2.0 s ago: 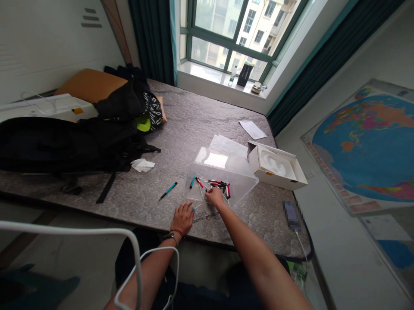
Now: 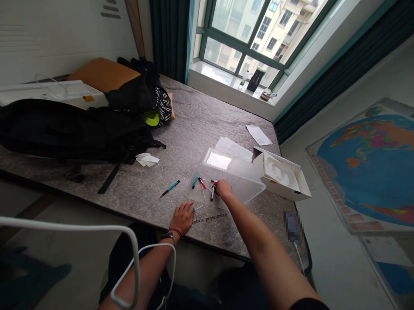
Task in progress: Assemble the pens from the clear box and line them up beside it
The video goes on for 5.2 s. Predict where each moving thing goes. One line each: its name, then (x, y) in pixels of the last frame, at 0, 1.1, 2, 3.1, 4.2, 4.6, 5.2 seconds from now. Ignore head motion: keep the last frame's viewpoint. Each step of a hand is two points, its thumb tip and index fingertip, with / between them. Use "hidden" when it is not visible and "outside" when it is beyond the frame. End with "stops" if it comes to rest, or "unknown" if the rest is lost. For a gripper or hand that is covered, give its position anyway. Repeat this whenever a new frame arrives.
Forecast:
teal pen barrel with refill: (195, 210) (196, 214) (212, 232) (195, 214) stops
black pen grip section: (216, 184) (217, 219) (222, 232) (216, 220) (207, 220) (205, 221) (209, 222)
left hand: (194, 212)/(196, 210) (201, 214)/(201, 217) (224, 235)/(220, 229) (206, 218)/(204, 214) unknown
right hand: (218, 186)/(218, 186) (218, 214)/(220, 218) (226, 229)/(226, 231) (216, 221)/(215, 222) (206, 224)/(206, 216) (202, 224)/(204, 221) (214, 222)/(211, 216)

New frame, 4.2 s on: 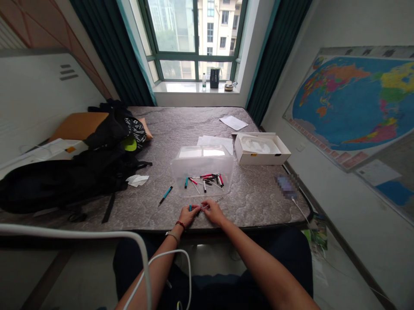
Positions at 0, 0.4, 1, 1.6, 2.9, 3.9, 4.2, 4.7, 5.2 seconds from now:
right hand: (203, 210)/(201, 204) (199, 212)/(201, 209) (207, 205)/(206, 203) (206, 206)/(205, 203) (203, 206)/(203, 208) (208, 204)/(207, 203) (206, 203)/(206, 203) (214, 179)/(213, 178) (212, 178)/(211, 179)

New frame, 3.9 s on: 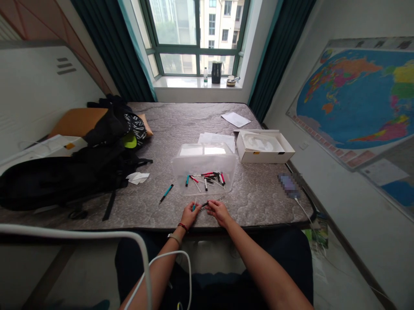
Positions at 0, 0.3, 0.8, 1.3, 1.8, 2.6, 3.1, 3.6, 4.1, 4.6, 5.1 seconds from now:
right hand: (209, 203)/(208, 202) (207, 202)/(207, 202) (215, 177)/(214, 177) (214, 176)/(212, 177) (209, 203)/(210, 201) (208, 205)/(208, 203) (208, 206)/(208, 203) (207, 206)/(208, 203) (208, 203)/(207, 203) (207, 205)/(207, 204) (208, 204)/(208, 208)

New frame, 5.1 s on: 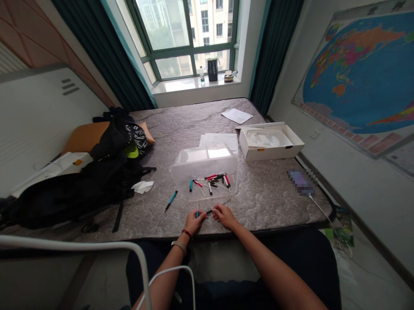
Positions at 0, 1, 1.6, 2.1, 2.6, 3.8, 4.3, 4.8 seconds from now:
black pen grip section: (209, 212) (209, 212) (210, 213) (210, 213) (209, 213) (209, 201) stops
small silver pen tip: (213, 210) (214, 209) (214, 212) (214, 211) (213, 211) (211, 197) hidden hidden
right hand: (213, 209)/(213, 213) (213, 212)/(213, 211) (212, 209)/(214, 215) (213, 209)/(215, 215) (212, 207)/(216, 217) (209, 197)/(211, 199) stops

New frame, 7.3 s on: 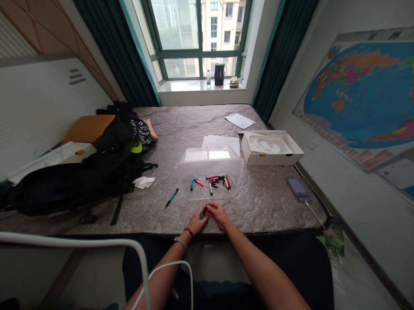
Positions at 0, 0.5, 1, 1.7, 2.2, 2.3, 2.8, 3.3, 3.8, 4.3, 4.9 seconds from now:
teal pen barrel with refill: (202, 215) (202, 216) (208, 216) (208, 216) (210, 217) (210, 217) (214, 227) (218, 233) (198, 211) stops
left hand: (208, 215)/(209, 211) (210, 216)/(211, 211) (208, 213)/(210, 213) (208, 220)/(208, 212) (210, 221)/(208, 213) (210, 221)/(209, 214) (213, 222)/(213, 218) (217, 230)/(225, 232) (197, 214)/(199, 212) (195, 213)/(197, 211) (195, 213)/(196, 210)
right hand: (207, 207)/(207, 205) (206, 208)/(206, 207) (209, 210)/(208, 211) (212, 210)/(213, 212) (213, 212)/(214, 212) (214, 212)/(212, 211) (214, 211)/(214, 212) (212, 212)/(213, 216) (216, 206)/(212, 210) (210, 202)/(210, 205) (204, 180)/(203, 179)

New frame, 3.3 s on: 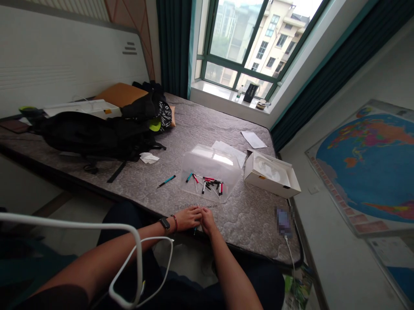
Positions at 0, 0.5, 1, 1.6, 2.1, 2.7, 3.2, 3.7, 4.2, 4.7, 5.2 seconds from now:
teal pen barrel with refill: (196, 226) (186, 202) stops
left hand: (197, 224)/(203, 228) (183, 204)/(187, 203) (183, 203)/(185, 201) stops
right hand: (198, 207)/(197, 211) (203, 203)/(199, 206) (199, 198)/(198, 201) (201, 177)/(200, 176) (209, 183)/(208, 181) (210, 187)/(216, 184) (214, 185)/(215, 182) (219, 182)/(218, 184) (219, 184)/(218, 185) (216, 185)/(215, 184) (192, 200)/(194, 199)

